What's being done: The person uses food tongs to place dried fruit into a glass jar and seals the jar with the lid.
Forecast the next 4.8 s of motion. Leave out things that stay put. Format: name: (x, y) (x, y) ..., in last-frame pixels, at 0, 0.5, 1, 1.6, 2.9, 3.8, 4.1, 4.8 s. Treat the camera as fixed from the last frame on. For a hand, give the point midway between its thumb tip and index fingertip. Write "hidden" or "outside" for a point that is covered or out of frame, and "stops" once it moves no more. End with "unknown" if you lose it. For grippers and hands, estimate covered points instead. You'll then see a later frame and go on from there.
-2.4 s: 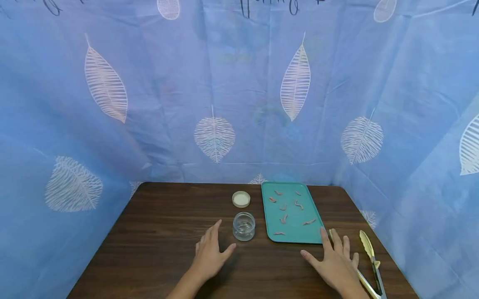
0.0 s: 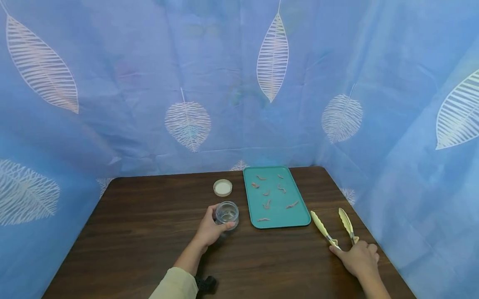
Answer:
yellow-tipped metal food tongs: (344, 242) (338, 227) (316, 215) (304, 206) (303, 208) (277, 214) (269, 218) (255, 220)
pink dried fruit strip: (282, 189) (282, 189) (282, 189) (282, 189) (279, 189) (252, 193) (239, 196) (229, 210)
right hand: (350, 250) (346, 232) (324, 219) (314, 211) (314, 214) (289, 220) (280, 223) (270, 228)

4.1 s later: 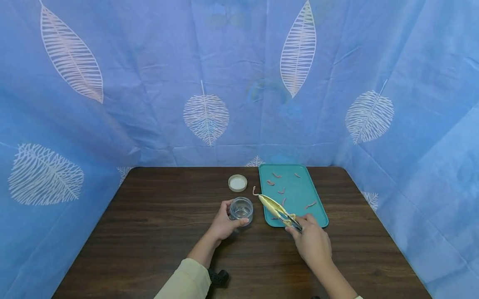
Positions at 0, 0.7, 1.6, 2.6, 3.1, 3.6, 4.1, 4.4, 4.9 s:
yellow-tipped metal food tongs: (289, 219) (275, 222) (295, 218) (300, 223) (301, 223) (302, 223) (303, 223) (302, 223) (288, 221)
pink dried fruit strip: (254, 193) (243, 206) hidden hidden hidden hidden hidden hidden hidden
pink dried fruit strip: (284, 202) (284, 202) (284, 202) (284, 202) (284, 202) (284, 203) (284, 200) (282, 198) (266, 196)
right hand: (296, 224) (285, 228) (302, 223) (307, 229) (307, 228) (308, 228) (310, 228) (308, 228) (295, 225)

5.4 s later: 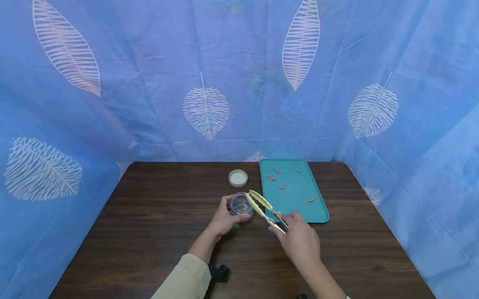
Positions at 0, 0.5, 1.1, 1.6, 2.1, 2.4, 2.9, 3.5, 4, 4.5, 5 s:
yellow-tipped metal food tongs: (274, 218) (268, 221) (276, 220) (293, 218) (306, 222) (308, 225) (307, 224) (306, 223) (304, 221) (294, 214) (280, 212)
pink dried fruit strip: (278, 213) (278, 213) (278, 213) (278, 213) (278, 213) (278, 213) (278, 213) (278, 210) (276, 206) (266, 196) (251, 194)
right hand: (280, 223) (275, 227) (282, 225) (300, 222) (313, 225) (316, 228) (313, 227) (313, 227) (311, 225) (302, 219) (288, 215)

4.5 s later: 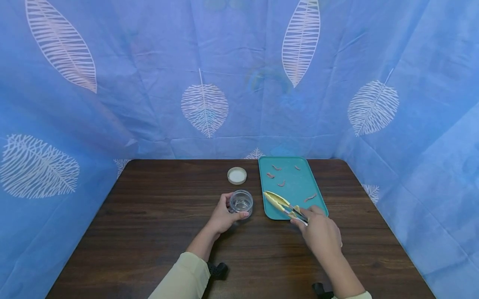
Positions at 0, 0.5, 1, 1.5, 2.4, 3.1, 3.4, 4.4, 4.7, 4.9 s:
yellow-tipped metal food tongs: (293, 212) (279, 210) (269, 212) (272, 210) (298, 207) (319, 218) (319, 220) stops
pink dried fruit strip: (265, 194) (250, 192) (239, 195) hidden hidden hidden hidden hidden hidden hidden
right hand: (301, 216) (287, 213) (276, 215) (279, 213) (305, 210) (326, 223) (326, 225) (330, 226) stops

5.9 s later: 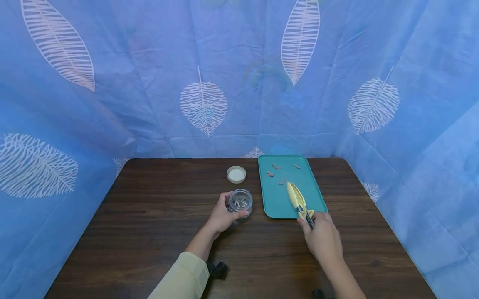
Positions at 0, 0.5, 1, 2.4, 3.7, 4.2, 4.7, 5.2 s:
yellow-tipped metal food tongs: (305, 213) (284, 217) (271, 221) (274, 214) (299, 197) stops
pink dried fruit strip: (286, 181) (259, 182) (245, 188) hidden hidden hidden hidden hidden
right hand: (311, 223) (290, 225) (277, 228) (280, 215) (308, 200) stops

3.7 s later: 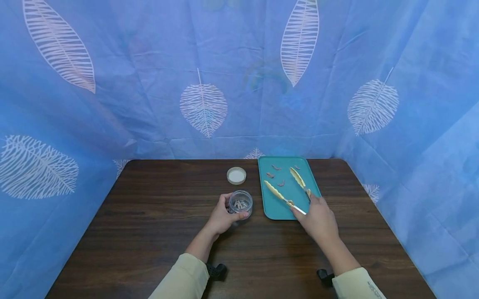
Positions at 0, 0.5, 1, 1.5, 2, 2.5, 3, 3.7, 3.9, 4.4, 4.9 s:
yellow-tipped metal food tongs: (299, 199) (299, 201) (298, 200) (297, 200) (296, 199) (280, 202) (269, 208) (269, 207) (271, 206) (281, 198) (286, 196)
pink dried fruit strip: (281, 184) (281, 184) (281, 184) (279, 183) (275, 179) (255, 180) (240, 188) hidden hidden hidden hidden
right hand: (308, 202) (308, 206) (306, 203) (306, 204) (305, 204) (289, 206) (277, 212) (277, 211) (280, 209) (289, 202) (293, 200)

